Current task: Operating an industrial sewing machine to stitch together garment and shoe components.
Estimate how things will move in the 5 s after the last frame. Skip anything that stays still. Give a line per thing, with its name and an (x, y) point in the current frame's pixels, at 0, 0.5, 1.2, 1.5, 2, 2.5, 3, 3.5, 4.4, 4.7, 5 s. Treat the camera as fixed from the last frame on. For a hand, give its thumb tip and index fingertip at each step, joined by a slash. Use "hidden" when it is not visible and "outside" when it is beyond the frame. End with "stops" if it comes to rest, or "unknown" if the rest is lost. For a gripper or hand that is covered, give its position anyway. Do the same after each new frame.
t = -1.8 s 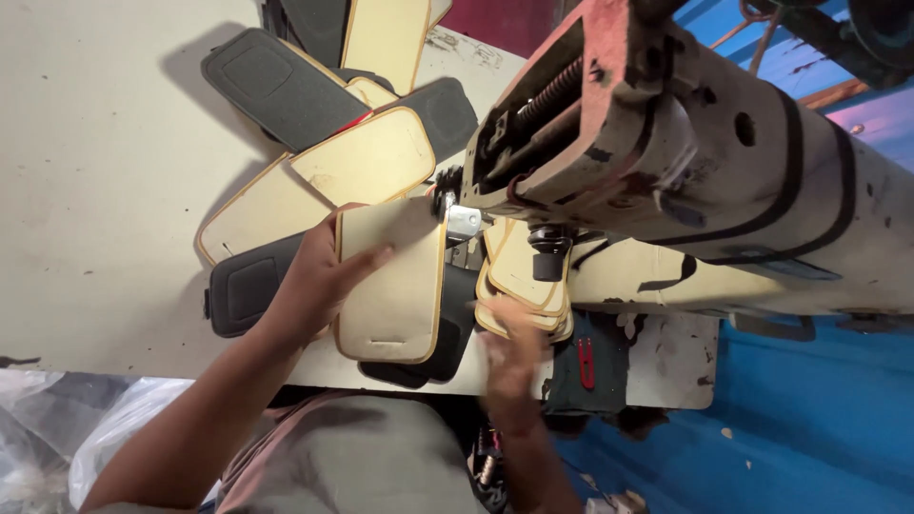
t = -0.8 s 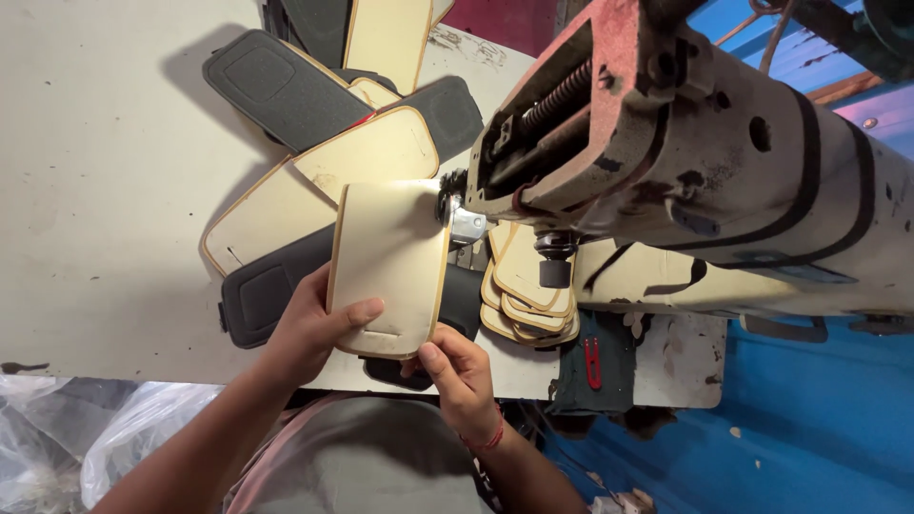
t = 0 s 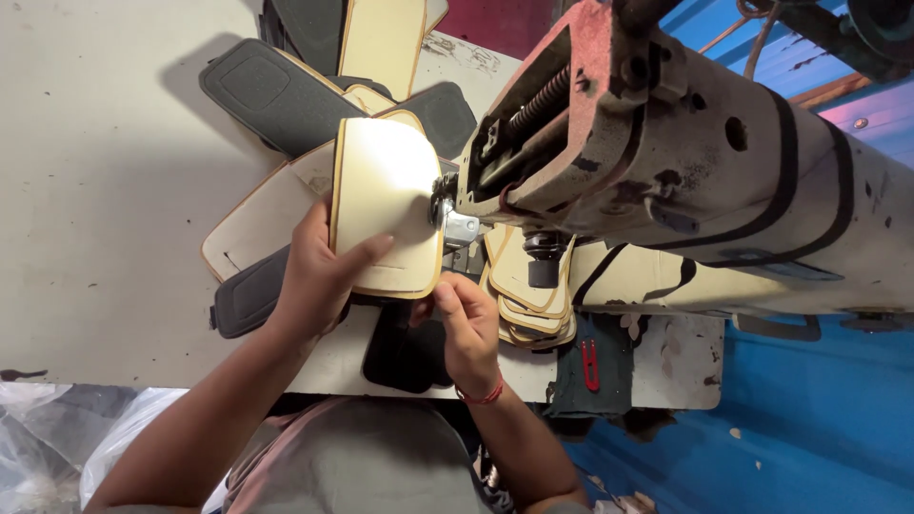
cream and black layered panel: (387, 208) (381, 175) (355, 232) (361, 233) (362, 208) (361, 203) (355, 236) (367, 257) (384, 260) stops
left hand: (387, 238)/(375, 193) (387, 198)/(371, 158) (368, 264)/(369, 232) (387, 263)/(380, 241) (390, 232)/(381, 214) (364, 231)/(381, 232) (371, 260)/(404, 276) (400, 275)/(446, 302) (353, 260)/(348, 233) (355, 270)/(349, 243) (357, 290)/(348, 251)
right hand: (442, 288)/(422, 299) (426, 341)/(420, 336) (409, 338)/(409, 331) (408, 338)/(409, 331) (410, 339)/(410, 331) (410, 339)/(410, 331) (410, 348)/(411, 339) (399, 357)/(408, 342) (416, 333)/(393, 327) (428, 334)/(399, 327) (439, 326)/(413, 325)

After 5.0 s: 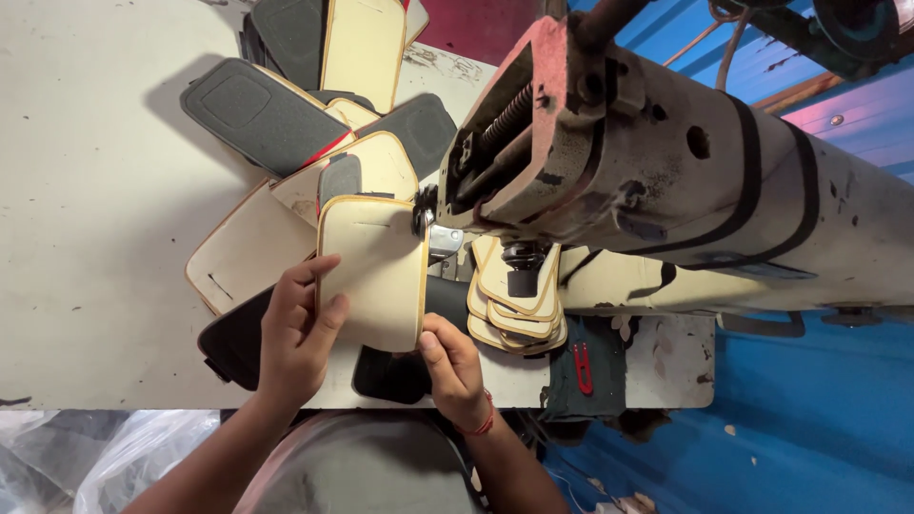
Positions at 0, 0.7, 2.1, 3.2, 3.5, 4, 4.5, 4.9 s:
cream and black layered panel: (371, 273) (372, 244) (362, 172) (386, 176) stops
black embossed panel: (446, 303) (446, 303) (446, 303) (446, 303) (446, 303) (446, 303) (442, 347) (417, 338)
black embossed panel with tab: (236, 340) (236, 340) (236, 340) (236, 325) (248, 284) (256, 243) stops
cream panel with tan edging: (247, 248) (247, 248) (247, 248) (220, 251) (211, 213) (243, 170) stops
black embossed panel with red edge: (263, 116) (263, 116) (263, 116) (246, 113) (259, 76) (289, 64) stops
cream panel with tan edging: (378, 164) (378, 164) hidden (299, 182) (306, 147) (325, 151) stops
left hand: (342, 302)/(332, 264) (361, 281)/(334, 232) (355, 201)/(329, 169) (357, 285)/(309, 199) (343, 248)/(322, 152) (376, 322)/(368, 294) (426, 336)/(418, 314) (404, 331)/(402, 316)
right hand: (424, 335)/(400, 335) (433, 303)/(411, 304) (698, 310)/(733, 307) (695, 313)/(734, 309) (689, 308)/(731, 304) (521, 312)/(554, 293) (501, 288)/(533, 264) (486, 279)/(526, 253)

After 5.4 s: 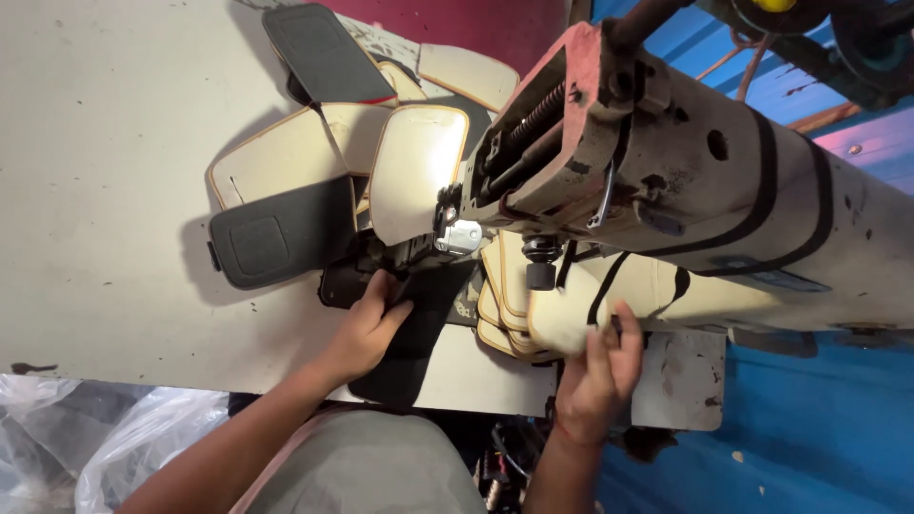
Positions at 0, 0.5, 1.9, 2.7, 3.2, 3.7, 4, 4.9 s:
cream panel with tan edging: (568, 307) (434, 322) (394, 309) (391, 296) (389, 284) (387, 286) (387, 279) (394, 216)
left hand: (404, 305)/(397, 290) (390, 311)/(413, 287) (369, 300)/(381, 276) (365, 288)/(378, 264) (362, 273)/(379, 248) (370, 339)/(378, 330) (367, 337)/(384, 300) (386, 264)/(387, 222)
right hand: (587, 328)/(606, 299) (457, 370)/(473, 336) (438, 341)/(428, 342) (690, 324)/(739, 321) (431, 356)/(427, 337) (427, 360)/(408, 357) (430, 356)/(408, 351) (435, 323)/(420, 322)

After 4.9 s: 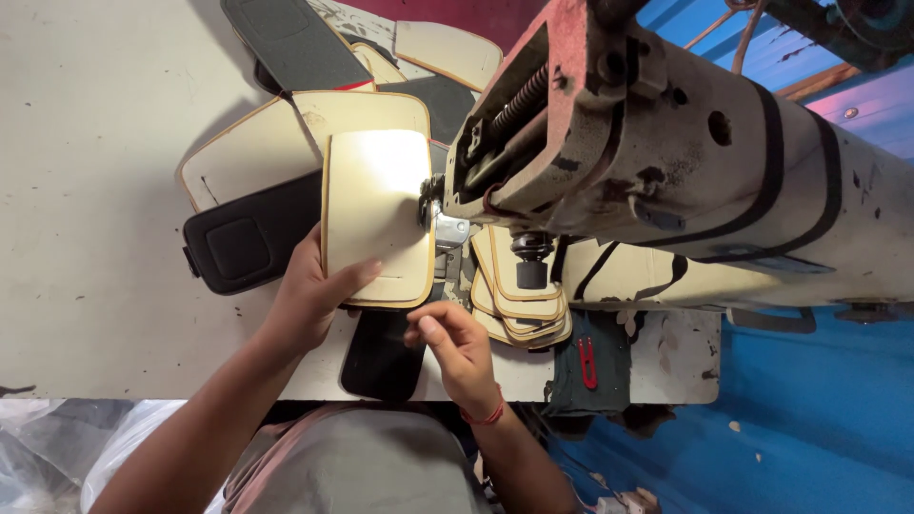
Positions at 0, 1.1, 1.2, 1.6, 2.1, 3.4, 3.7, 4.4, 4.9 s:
cream and black layered panel: hidden (417, 144) (416, 145) (417, 147) (416, 137) hidden (357, 139) (257, 261) (275, 270)
cream panel with tan edging: (378, 218) (359, 199) (361, 203) (350, 200) (345, 204) (345, 216) (340, 215) (363, 265) (373, 263)
left hand: (374, 267)/(373, 223) (365, 235)/(372, 219) (366, 253)/(382, 234) (375, 262)/(361, 214) (360, 251)/(374, 222) (393, 246)/(384, 224) (396, 226)/(394, 215) (410, 264)/(440, 274) (443, 420)/(440, 398)
right hand: (428, 323)/(413, 322) (421, 338)/(417, 332) (418, 341)/(415, 335) (416, 341)/(415, 334) (418, 341)/(417, 333) (415, 340)/(414, 333) (416, 339)/(415, 332) (410, 351)/(418, 342) (415, 351)/(414, 341)

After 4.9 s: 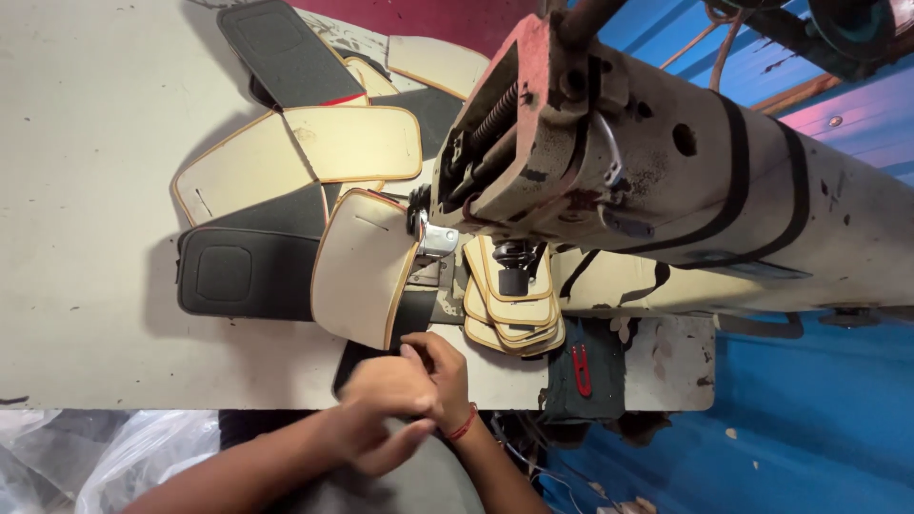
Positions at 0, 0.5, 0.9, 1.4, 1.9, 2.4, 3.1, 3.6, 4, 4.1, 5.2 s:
cream and black layered panel: (257, 273) (258, 282) (252, 282) (258, 279) (261, 266) (266, 254) (277, 250) stops
cream panel with tan edging: (364, 267) (365, 273) (362, 274) (365, 255) (365, 217) (365, 172) (382, 187) stops
cream panel with tan edging: (514, 268) (514, 268) (514, 268) (514, 268) (514, 268) (514, 268) (514, 268) (500, 271) (513, 310) (529, 341) (392, 332)
black embossed panel: (374, 357) (374, 357) (374, 357) (374, 357) (374, 357) (374, 357) (374, 357) (384, 348) (375, 317) (382, 318) hidden
left hand: (427, 421)/(422, 399) (348, 292)/(332, 252) (346, 301)/(319, 251) (353, 290)/(315, 244) (352, 243)/(319, 201) (352, 192)/(319, 157) (325, 261)/(276, 235) (378, 348)/(357, 280) (369, 333)/(368, 304) (367, 328)/(368, 312) (362, 318)/(378, 288)
right hand: (406, 354)/(405, 344) (406, 342)/(391, 346) (405, 339)/(389, 342) (413, 319)/(401, 322) (458, 312)/(457, 299) (689, 309)/(720, 302) (647, 321)/(692, 327) (489, 266)/(518, 248) (560, 330)/(551, 317) (567, 351)/(555, 350) (435, 364)/(441, 356)

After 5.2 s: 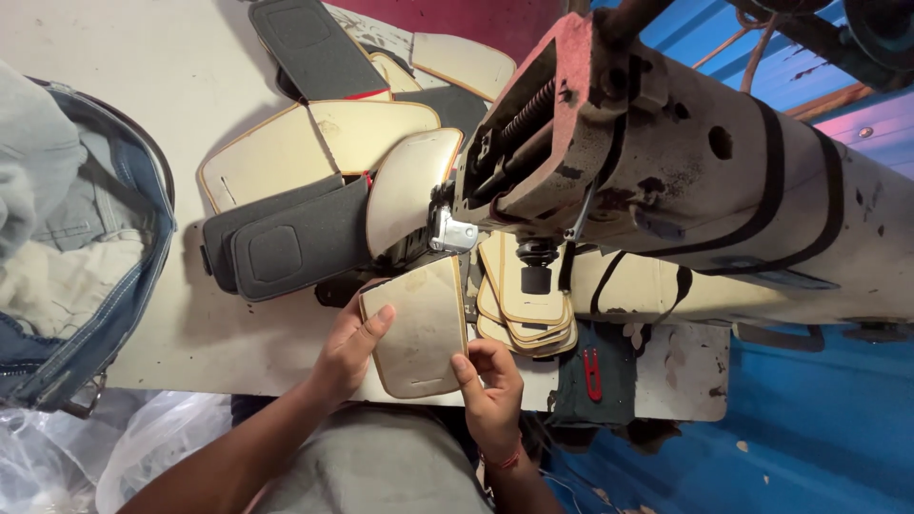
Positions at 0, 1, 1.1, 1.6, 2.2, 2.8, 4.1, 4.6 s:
cream panel with tan edging: (417, 327) (406, 329) (406, 326) (402, 314) (400, 293) (398, 290) stops
left hand: (387, 312)/(402, 283) (376, 309)/(386, 291) (375, 309)/(386, 292) (375, 300)/(387, 286) (374, 270)/(383, 253) (370, 264)/(380, 244) (371, 255)/(383, 237) (376, 251)/(388, 235)
right hand: (455, 362)/(461, 353) (446, 360)/(449, 357) (446, 359)/(450, 357) (452, 342)/(446, 336) (494, 327)/(500, 314) (687, 316)/(732, 312) (436, 357)/(421, 357) (438, 358)/(423, 357)

